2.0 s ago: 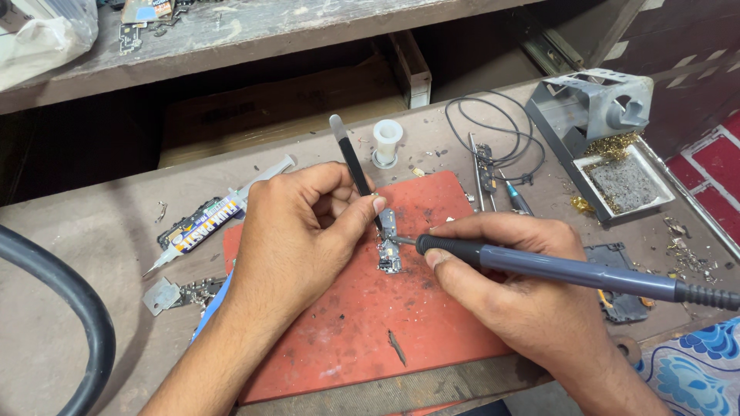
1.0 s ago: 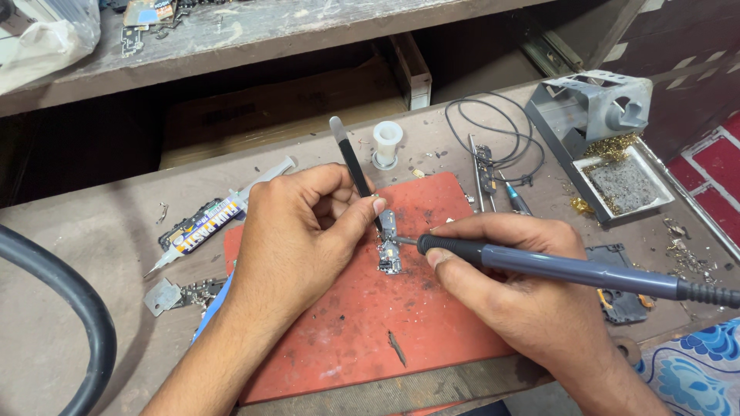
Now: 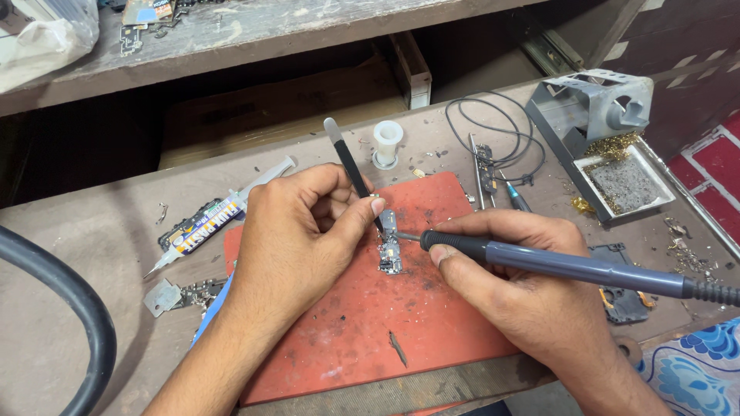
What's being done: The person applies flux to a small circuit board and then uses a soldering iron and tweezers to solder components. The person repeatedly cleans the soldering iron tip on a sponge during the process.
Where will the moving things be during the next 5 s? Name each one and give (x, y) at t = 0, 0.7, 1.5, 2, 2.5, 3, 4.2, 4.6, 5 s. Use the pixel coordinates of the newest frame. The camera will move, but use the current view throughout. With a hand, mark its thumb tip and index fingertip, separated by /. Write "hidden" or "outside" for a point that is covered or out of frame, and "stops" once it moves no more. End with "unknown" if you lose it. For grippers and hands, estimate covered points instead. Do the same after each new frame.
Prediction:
black metal tweezers: (355, 176) (324, 163) (339, 170) (346, 174) (344, 174) (353, 180) (351, 186) (356, 192) (369, 199)
left hand: (375, 202)/(369, 209) (349, 183)/(346, 186) (365, 192)/(348, 212) (370, 197)/(350, 217) (368, 196)/(350, 216) (377, 206)/(362, 215) (371, 215)/(371, 201) (378, 221)/(372, 207) (385, 230)/(379, 217)

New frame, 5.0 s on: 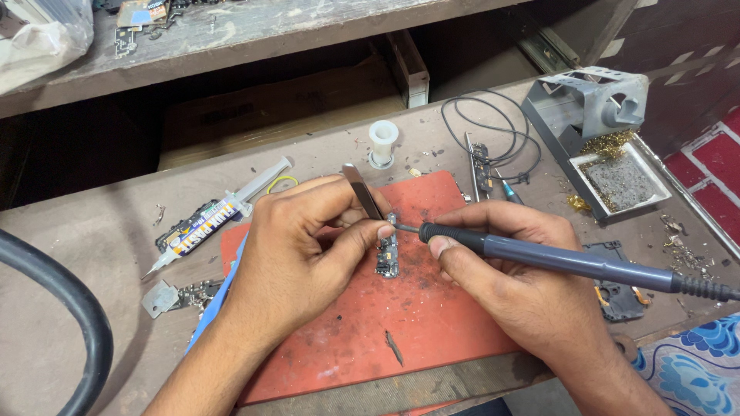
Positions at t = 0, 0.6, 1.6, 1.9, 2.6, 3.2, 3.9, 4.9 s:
black metal tweezers: (367, 199) (378, 216) (370, 205) (371, 206) (374, 205) (375, 205) (371, 197) (356, 188)
blue-grey soldering iron: (540, 257) (544, 262) (549, 265) (550, 263) (547, 271) (547, 268) stops
left hand: (383, 229)/(377, 216) (384, 240)/(377, 230) (381, 231)/(375, 226) (380, 232)/(371, 229) (382, 231)/(365, 230) (384, 232)/(368, 231) (385, 227)/(370, 225) (377, 216)/(372, 204)
right hand: (441, 248)/(436, 232) (443, 254)/(440, 238) (445, 263)/(442, 247) (445, 262)/(443, 250) stops

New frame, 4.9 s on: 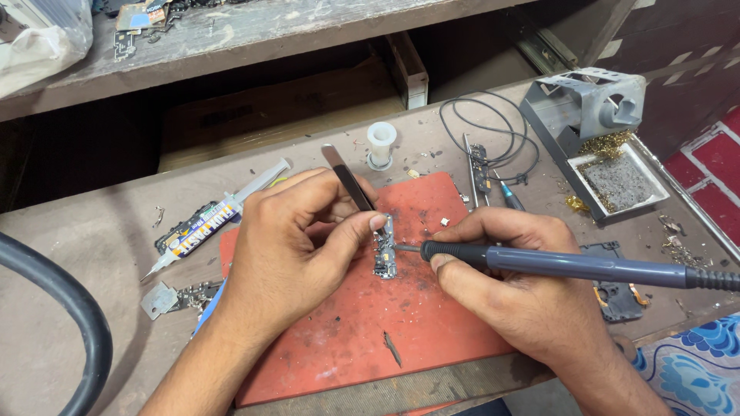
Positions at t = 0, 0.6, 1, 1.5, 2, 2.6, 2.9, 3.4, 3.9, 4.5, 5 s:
black metal tweezers: (353, 190) (363, 199) (373, 210) (373, 207) stops
blue-grey soldering iron: (546, 263) (546, 260) (545, 260) (543, 263) (543, 265) (544, 266) (546, 266) (546, 268) (545, 268) (545, 257) (543, 239)
left hand: (374, 217)/(369, 205) (378, 226)/(367, 221) (383, 235)/(355, 234) (385, 235)/(364, 230) (386, 232)/(350, 235) (387, 232)/(354, 233) (388, 233)/(356, 232) (387, 233)/(362, 231) (388, 233)/(360, 230) (388, 234)/(370, 229) (386, 237)/(369, 233)
right hand: (441, 263)/(442, 254) (442, 260)/(443, 251) (441, 260)/(442, 250) (441, 260)/(441, 252) (439, 263)/(440, 252) (441, 263)/(442, 253) (442, 262)/(443, 252) (442, 264)/(442, 253) (443, 268)/(437, 248) (443, 261)/(441, 245) (444, 254)/(436, 240)

